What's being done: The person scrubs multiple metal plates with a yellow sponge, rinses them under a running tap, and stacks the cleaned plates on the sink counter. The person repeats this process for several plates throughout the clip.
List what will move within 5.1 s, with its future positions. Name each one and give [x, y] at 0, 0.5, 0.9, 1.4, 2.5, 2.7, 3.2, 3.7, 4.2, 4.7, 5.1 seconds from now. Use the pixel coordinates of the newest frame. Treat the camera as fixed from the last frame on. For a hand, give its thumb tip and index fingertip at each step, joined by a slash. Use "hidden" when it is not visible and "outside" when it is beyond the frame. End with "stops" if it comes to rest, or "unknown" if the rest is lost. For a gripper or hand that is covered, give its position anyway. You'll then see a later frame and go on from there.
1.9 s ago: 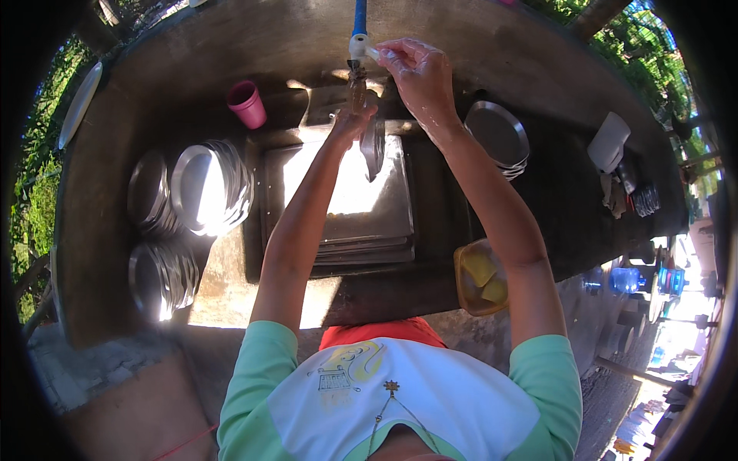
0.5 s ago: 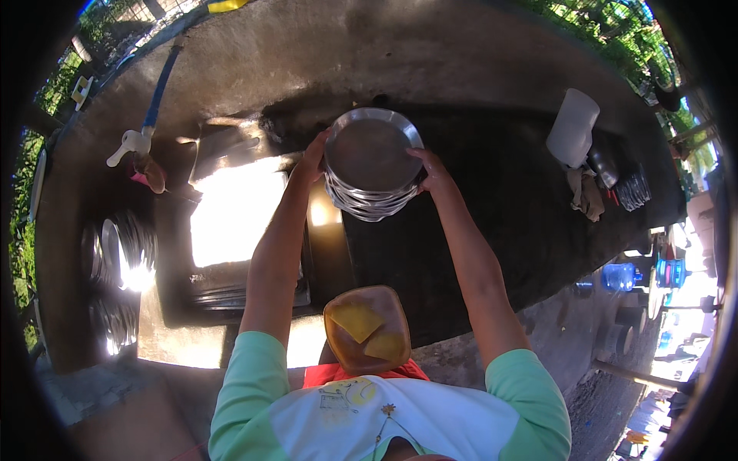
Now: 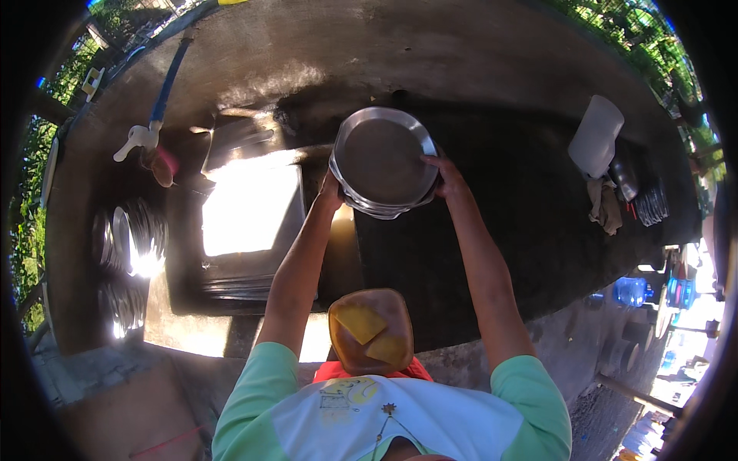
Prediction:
stack of metal plates: [384, 161] [287, 159] [245, 205] [297, 210] [619, 309] [630, 281] [627, 235] [626, 232] [642, 243] stops
left hand: [333, 153]/[349, 156] [239, 158]/[235, 141] [215, 191]/[196, 166] [257, 183]/[230, 147] [608, 288]/[608, 290] [623, 260]/[624, 264] [622, 217]/[621, 220] [619, 220]/[612, 218] [605, 288]/[598, 278] [495, 395]/[481, 388] [378, 404]/[354, 395]
right hand: [423, 157]/[422, 144] [351, 160]/[342, 153] [306, 209]/[291, 202] [335, 226]/[317, 214] [629, 329]/[628, 322] [640, 300]/[639, 293] [643, 251]/[641, 243] [645, 248]/[645, 244] [620, 283]/[621, 276] [510, 394]/[504, 393] [406, 367]/[390, 348]

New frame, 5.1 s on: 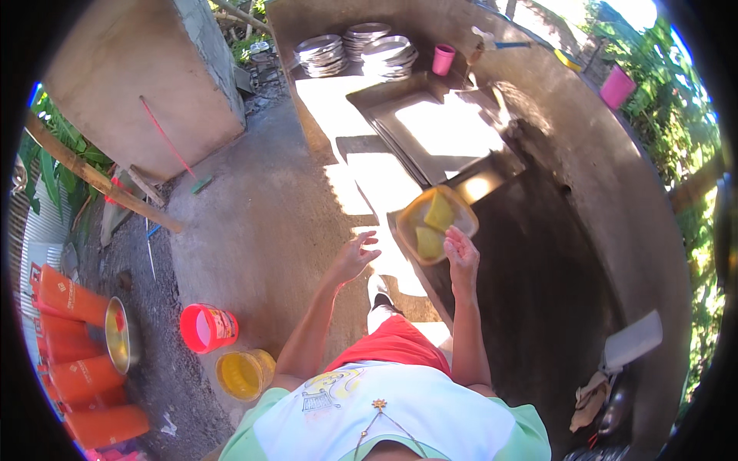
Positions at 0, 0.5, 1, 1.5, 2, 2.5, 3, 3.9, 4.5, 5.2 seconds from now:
stack of wide metal plates: [319, 55] [319, 55] [322, 60] [320, 57] [350, 33] [386, 86] [356, 116] [348, 105] stops
round metal plate: hidden [309, 31] [318, 49] [317, 45] [354, 23] [386, 73] [355, 106] [349, 94] [355, 115] [351, 93]
yellow sponge: [438, 212] [438, 212] [438, 212] [438, 212] [438, 212] [438, 212] [438, 212] [444, 219] [457, 213] [354, 80]
left hand: [382, 251]/[375, 231] [298, 105]/[301, 113] [297, 75]/[308, 83] [300, 67]/[311, 68] [326, 32]/[335, 30] [356, 76]/[367, 84] [324, 115]/[337, 121] [384, 139]/[396, 128] [330, 121]/[321, 108] [324, 107]/[332, 105]
right hand: [444, 242]/[451, 225] [358, 83]/[377, 89] [336, 44]/[357, 44] [331, 56]/[351, 50] [370, 45]/[387, 50] [403, 96]/[426, 105] [369, 121]/[397, 114] [427, 251]/[440, 236] [466, 212]/[470, 206] [352, 93]/[355, 83]

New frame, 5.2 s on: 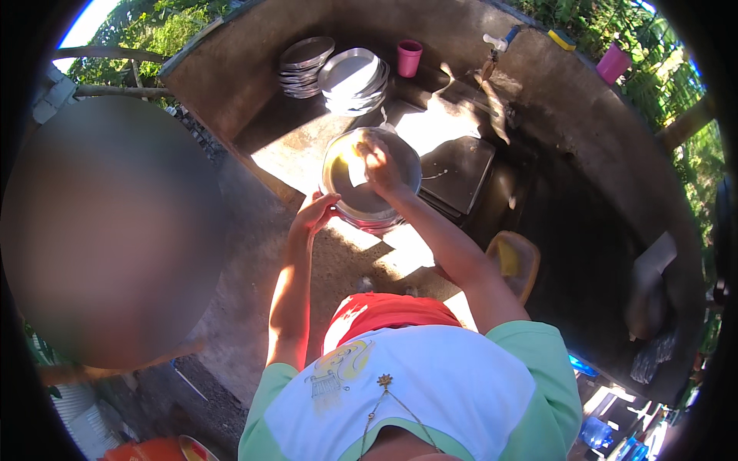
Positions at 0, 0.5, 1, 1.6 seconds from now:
round metal plate: [370, 172] [339, 147] [353, 137] [358, 118]
yellow sponge: [362, 150] [350, 155] [330, 141] [369, 152]
left hand: [335, 196]/[338, 185] [320, 172]/[323, 160] [340, 173]/[334, 134] [346, 168]/[337, 147]
right hand: [365, 167]/[361, 151] [358, 159]/[347, 148] [343, 135]/[331, 130] [365, 144]/[363, 142]

